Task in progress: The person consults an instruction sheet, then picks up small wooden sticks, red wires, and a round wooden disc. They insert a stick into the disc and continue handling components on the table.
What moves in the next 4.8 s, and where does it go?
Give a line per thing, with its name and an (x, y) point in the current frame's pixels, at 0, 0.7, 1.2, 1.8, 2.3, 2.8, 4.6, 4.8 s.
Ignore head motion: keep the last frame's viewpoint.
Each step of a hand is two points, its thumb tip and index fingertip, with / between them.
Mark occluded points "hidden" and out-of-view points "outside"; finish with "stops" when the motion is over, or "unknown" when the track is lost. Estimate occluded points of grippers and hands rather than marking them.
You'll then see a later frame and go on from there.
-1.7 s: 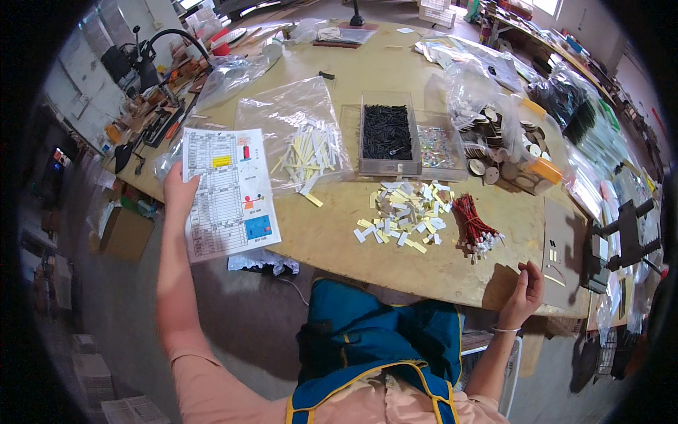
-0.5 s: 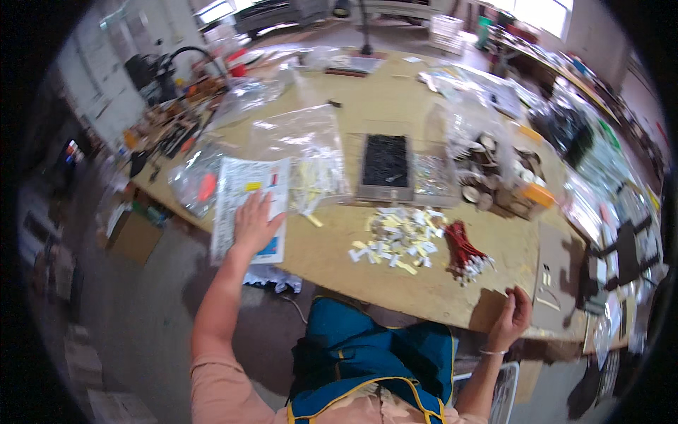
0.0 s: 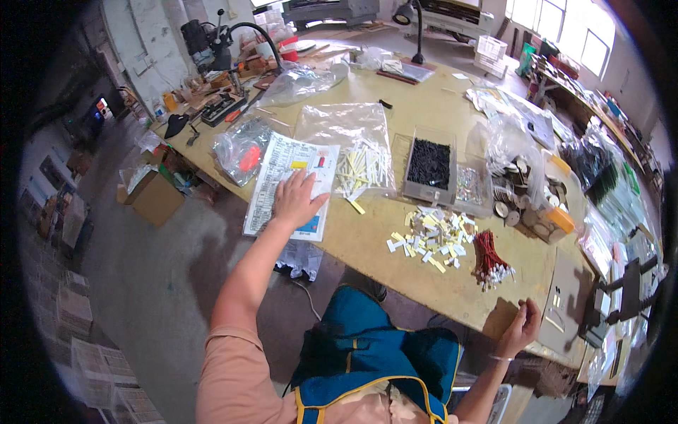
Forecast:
left hand: (324, 196)/(312, 174) (349, 213)/(354, 206) (353, 211)/(356, 208) (354, 210)/(355, 207) (353, 209)/(356, 205) (351, 205)/(358, 196) (242, 204)/(233, 192) (284, 221)/(278, 202)
right hand: (525, 306)/(529, 299) (524, 308)/(528, 300) (523, 310)/(527, 303) (524, 310)/(527, 303) (524, 310)/(528, 303) (524, 309)/(528, 302) (518, 305)/(522, 299) (545, 288)/(552, 280)

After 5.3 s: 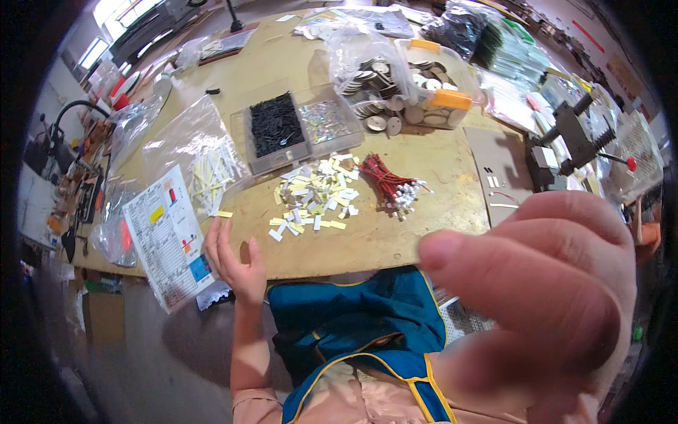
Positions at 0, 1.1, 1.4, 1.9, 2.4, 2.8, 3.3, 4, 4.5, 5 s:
round wooden disc with center hole: hidden (421, 83) (436, 80) (442, 83) (444, 85) (450, 81) (453, 85) (443, 78) (453, 78) (445, 78)
left hand: (249, 241)/(229, 222) (251, 243)/(234, 223) (253, 243)/(235, 223) (263, 240)/(242, 221) (267, 240)/(245, 221) (269, 240)/(246, 219) (268, 239)/(246, 220) (260, 243)/(242, 223) stops
right hand: (548, 390)/(530, 404) (430, 89)/(428, 82) (440, 76)/(437, 72) (443, 75)/(441, 76) (445, 78)/(441, 77) (454, 74)/(449, 70) (452, 82)/(448, 77) (450, 71)/(449, 65) (456, 78)/(454, 72) (449, 80)/(441, 69)

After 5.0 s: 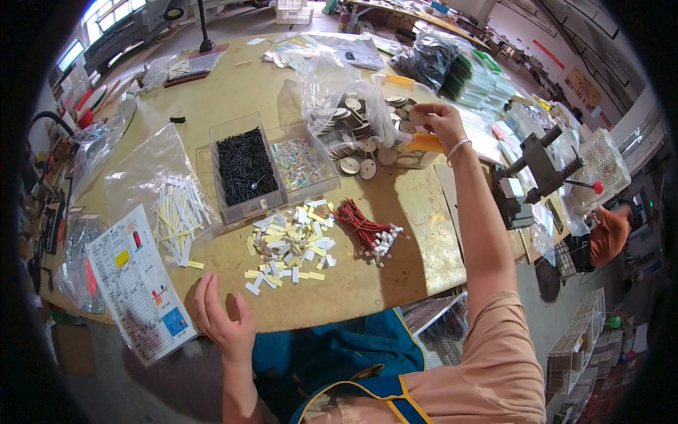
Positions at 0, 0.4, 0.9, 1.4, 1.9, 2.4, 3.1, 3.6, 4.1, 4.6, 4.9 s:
round wooden disc with center hole: (417, 117) (418, 111) (413, 110) (415, 113) (433, 115) (434, 110) (431, 109) (430, 106) (440, 99) (429, 108) (425, 105)
right hand: (421, 118)/(414, 107) (419, 115)/(416, 102) (417, 117)/(415, 100) (422, 116)/(419, 104) (435, 112)/(433, 108) (438, 111)/(435, 103) (439, 107)/(439, 97) (441, 103)/(439, 97) (448, 100)/(443, 102) (434, 110)/(431, 102) (427, 108)/(429, 100)

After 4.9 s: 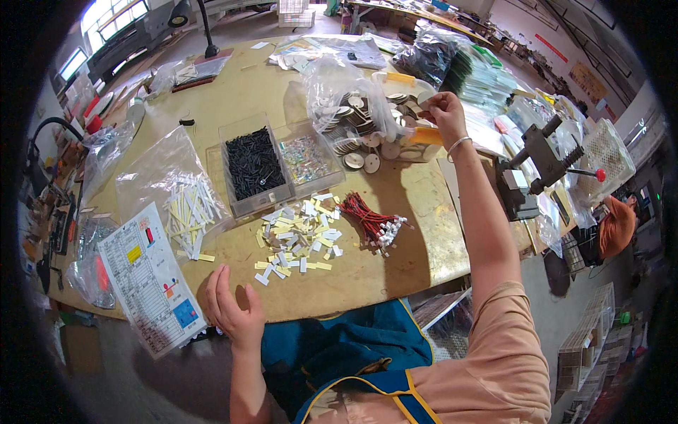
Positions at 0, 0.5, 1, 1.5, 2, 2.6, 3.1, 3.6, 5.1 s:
round wooden disc with center hole: (427, 101) (369, 185) (338, 293) (336, 304) (326, 324) (242, 334) (233, 335) (219, 339) (221, 340)
left hand: (245, 287)/(226, 268) (263, 286)/(242, 263) (346, 314)/(320, 269) (335, 328)/(316, 281) (326, 347)/(304, 306) (240, 342)/(228, 321) (225, 342)/(219, 323) (215, 347)/(206, 327) (216, 347)/(210, 328)
right hand: (430, 104)/(431, 95) (389, 191)/(384, 185) (355, 295)/(350, 293) (350, 318)/(355, 290) (346, 331)/(350, 306) (224, 265)/(225, 263) (216, 256)/(216, 256) (200, 261)/(203, 257) (210, 233)/(211, 230)

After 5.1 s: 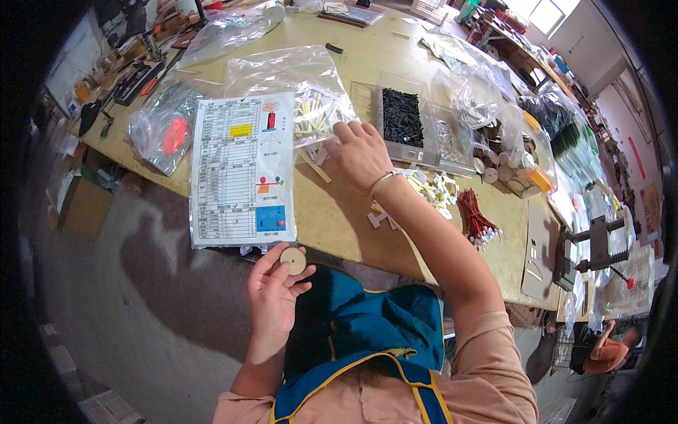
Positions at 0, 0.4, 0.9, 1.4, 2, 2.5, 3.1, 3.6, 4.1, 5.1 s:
round wooden disc with center hole: (292, 261) (294, 256) (287, 245) (312, 235) (350, 255) (362, 266) (360, 260) (364, 264) (367, 271) (372, 271)
long thin yellow-and-white strip: hidden hidden hidden (361, 219) (387, 256) (398, 262) (406, 258) (406, 264) (407, 267) (403, 272)
left hand: (285, 265)/(285, 243) (287, 261)/(288, 239) (280, 251)/(282, 228) (303, 241)/(305, 216) (350, 269)/(348, 236) (369, 280)/(363, 244) (370, 276)/(366, 246) (369, 268)/(370, 258) (374, 274)/(374, 267) (384, 291)/(376, 251)
right hand: (335, 155)/(336, 152) (312, 164)/(314, 157) (321, 167)/(315, 161) (401, 201)/(399, 198) (422, 238)/(420, 235) (428, 241)/(425, 235) (436, 247)/(432, 231) (413, 264)/(412, 254) (412, 269)/(411, 258) (412, 270)/(409, 260)

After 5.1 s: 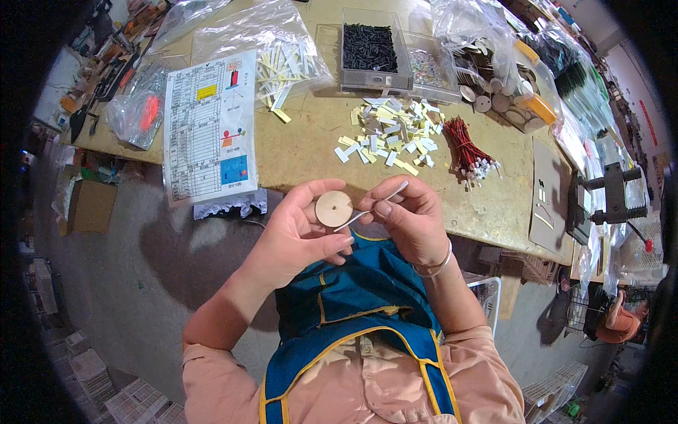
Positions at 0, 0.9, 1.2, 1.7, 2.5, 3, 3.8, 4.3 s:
round wooden disc with center hole: (334, 209) (343, 230) (345, 236) (344, 234) (348, 237) (352, 242) (356, 247) (362, 252)
long thin yellow-and-white strip: (370, 209) (370, 220) (367, 220) (362, 221) (364, 221) (367, 223) stops
left hand: (347, 232)/(341, 187) (351, 257)/(354, 198) (351, 264)/(358, 198) (349, 264)/(350, 189) (356, 268)/(348, 184) (361, 275)/(351, 183) (359, 275)/(373, 198) (366, 282)/(384, 204)
right hand: (380, 206)/(377, 194) (375, 218)/(376, 205) (370, 221)/(374, 189) (365, 239)/(364, 217) (364, 261)/(368, 224) (370, 264)/(373, 230) (375, 268)/(373, 240) (380, 270)/(371, 238)

